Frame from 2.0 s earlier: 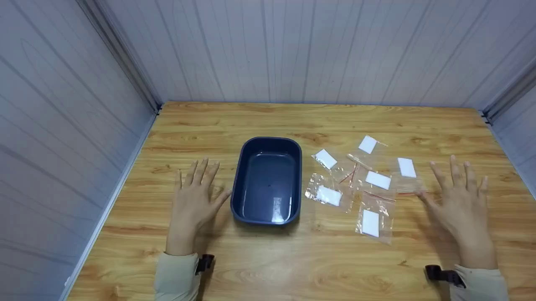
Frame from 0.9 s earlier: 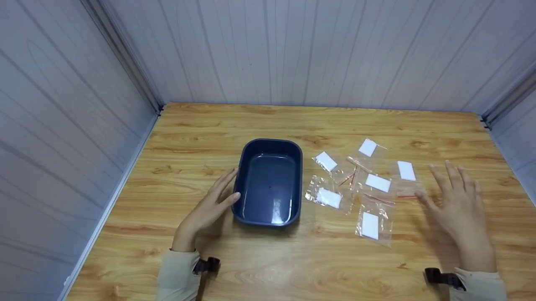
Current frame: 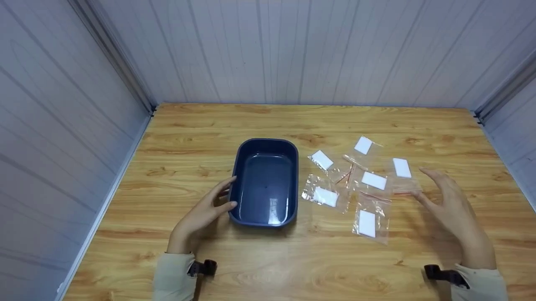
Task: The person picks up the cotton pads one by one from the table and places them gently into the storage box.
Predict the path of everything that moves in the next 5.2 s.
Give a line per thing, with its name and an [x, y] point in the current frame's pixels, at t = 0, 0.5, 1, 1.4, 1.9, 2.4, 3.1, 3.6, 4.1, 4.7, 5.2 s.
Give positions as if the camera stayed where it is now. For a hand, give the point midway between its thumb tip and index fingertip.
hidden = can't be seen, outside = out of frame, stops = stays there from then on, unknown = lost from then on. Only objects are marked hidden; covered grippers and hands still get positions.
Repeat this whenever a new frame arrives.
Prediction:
cotton pad in clear zip bag: [371, 218] [371, 218] [371, 218] [371, 218] [371, 218] [371, 216] [369, 215] [369, 206] [368, 199] [351, 197] [330, 191]
right hand: [415, 179] [408, 184] [398, 200] [385, 215] [376, 225] [374, 220] [378, 222] [382, 213] [381, 201] [363, 196] [344, 186]

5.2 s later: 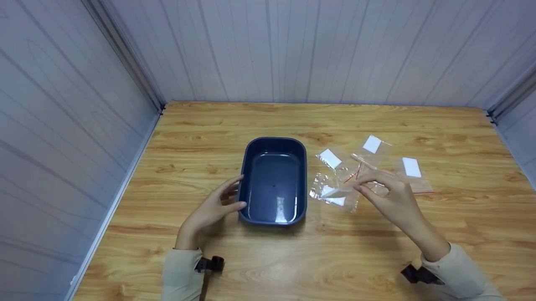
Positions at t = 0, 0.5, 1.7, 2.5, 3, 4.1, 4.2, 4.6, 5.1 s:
cotton pad in clear zip bag: [339, 190] [318, 187] [275, 182] [272, 196] [272, 191] stops
right hand: [353, 185] [330, 178] [282, 175] [276, 182] [287, 177] [318, 178] [321, 179] [330, 183] [339, 187]

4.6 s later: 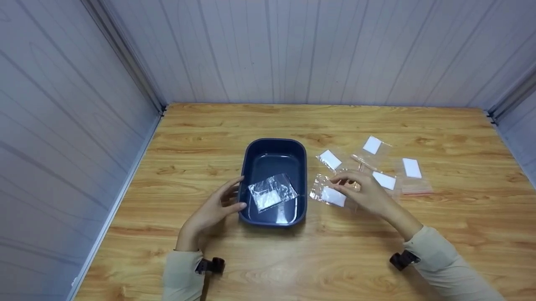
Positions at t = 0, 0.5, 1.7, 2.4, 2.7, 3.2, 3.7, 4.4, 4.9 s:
cotton pad in clear zip bag: [333, 194] [333, 194] [333, 194] [332, 195] [333, 195] [331, 195] [330, 187] [332, 178] [330, 170]
right hand: [330, 184] [339, 188] [345, 200] [344, 200] [345, 200] [345, 198] [347, 186] [350, 174] [347, 168]

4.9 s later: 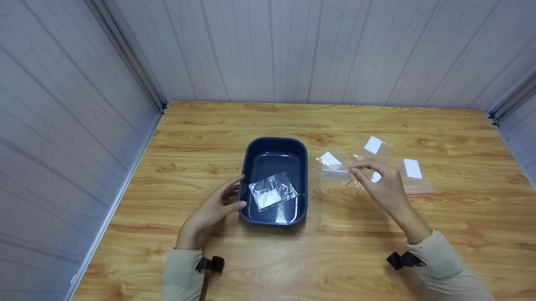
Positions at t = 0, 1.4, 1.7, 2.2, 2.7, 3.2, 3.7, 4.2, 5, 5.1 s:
cotton pad in clear zip bag: [334, 170] [301, 162] [290, 165] [282, 168] [279, 168] [278, 165] [276, 165] [278, 169] [284, 201] [284, 201]
right hand: [349, 168] [314, 155] [303, 157] [291, 160] [288, 161] [287, 158] [283, 158] [281, 163] stops

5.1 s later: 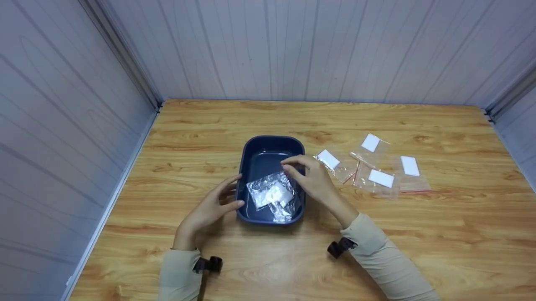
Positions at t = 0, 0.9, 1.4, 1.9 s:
right hand: [280, 164] [307, 159] [324, 159] [338, 160]

